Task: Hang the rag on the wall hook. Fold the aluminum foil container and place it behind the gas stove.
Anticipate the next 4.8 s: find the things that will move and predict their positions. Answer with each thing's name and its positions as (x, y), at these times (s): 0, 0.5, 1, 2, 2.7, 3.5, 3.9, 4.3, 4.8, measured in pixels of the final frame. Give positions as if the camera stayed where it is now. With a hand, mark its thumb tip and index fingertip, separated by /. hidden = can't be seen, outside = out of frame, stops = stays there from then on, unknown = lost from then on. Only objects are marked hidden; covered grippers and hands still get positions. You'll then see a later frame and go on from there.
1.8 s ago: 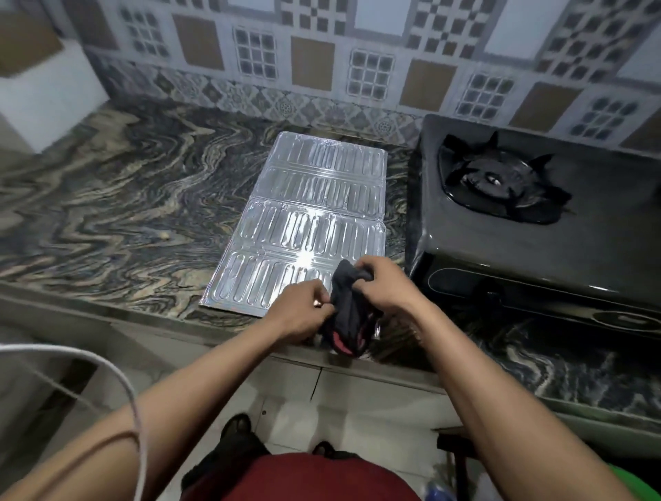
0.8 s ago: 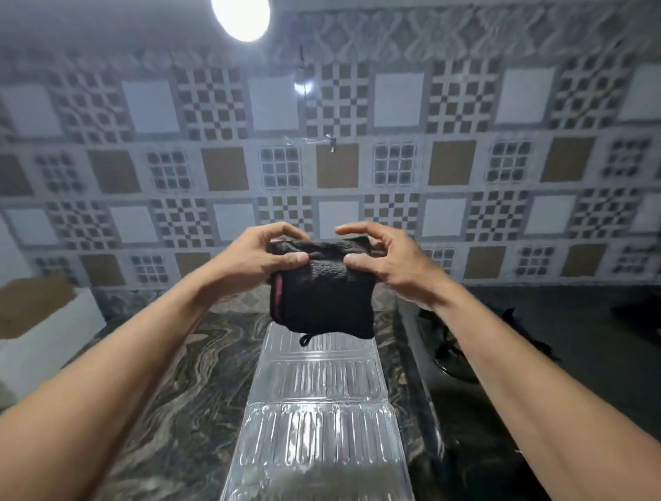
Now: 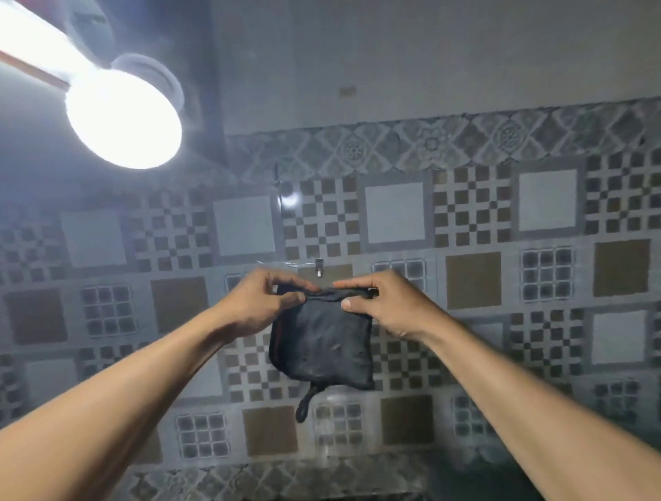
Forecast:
black rag with red trim: (323, 339) (322, 285) stops
left hand: (307, 296)/(320, 288) (315, 259)/(308, 258) (306, 283)/(311, 265) (289, 453)/(248, 434) outside outside outside outside outside
right hand: (341, 304)/(330, 282) (318, 274)/(328, 271) (347, 288)/(328, 264) (322, 431)/(312, 379) outside outside outside outside outside

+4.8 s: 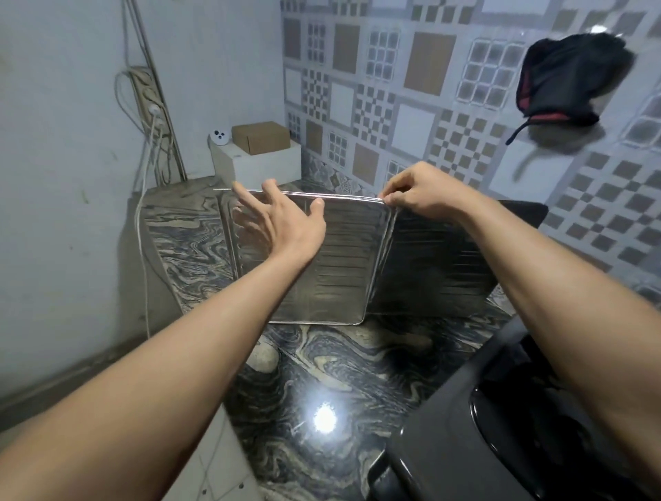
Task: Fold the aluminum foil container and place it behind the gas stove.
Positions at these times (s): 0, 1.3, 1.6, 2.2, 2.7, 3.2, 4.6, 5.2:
ribbed folding aluminum foil guard: (356, 260) (399, 244) (436, 228) (482, 234) (566, 260) (638, 284) outside outside
left hand: (319, 201)/(275, 186) (323, 206)/(325, 188) (348, 208)/(359, 181) (390, 199)/(422, 170) (455, 226)/(501, 198) (502, 233)/(552, 211) (544, 283)/(555, 244) (536, 268)/(548, 268)
right hand: (386, 199)/(379, 201) (427, 203)/(400, 173) (479, 200)/(444, 165) (517, 205)/(500, 173) (578, 237)/(568, 195) outside/(659, 221) (632, 275)/(639, 219) (552, 257)/(577, 203)

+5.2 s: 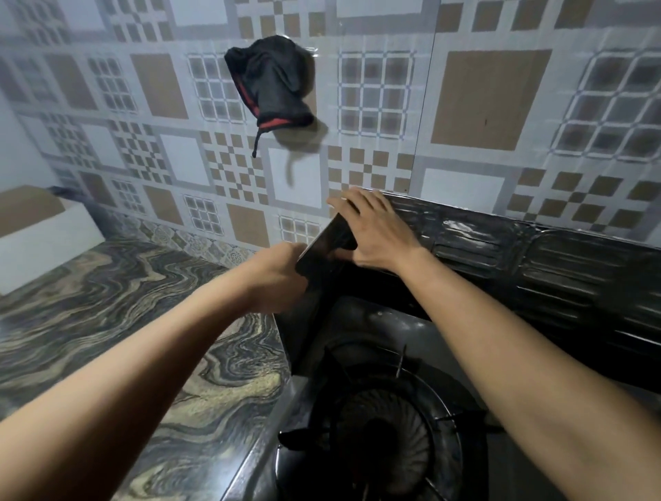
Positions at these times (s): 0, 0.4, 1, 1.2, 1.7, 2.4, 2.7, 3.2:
ribbed folding aluminum foil guard: (444, 253) (465, 247) (443, 253) (448, 251) (468, 248) (441, 262) (460, 268) (466, 269)
left hand: (295, 283)/(312, 275) (308, 267)/(327, 270) (287, 273)/(309, 211) (295, 274)/(313, 218) (315, 264)/(332, 213) (385, 254)/(383, 194) (449, 285)/(466, 228) (453, 271)/(461, 219)
right hand: (331, 255)/(331, 197) (359, 220)/(353, 197) (326, 238)/(334, 193) (342, 242)/(344, 189) (392, 232)/(369, 211) (503, 271)/(488, 234) (526, 261)/(496, 232) (554, 285)/(536, 234)

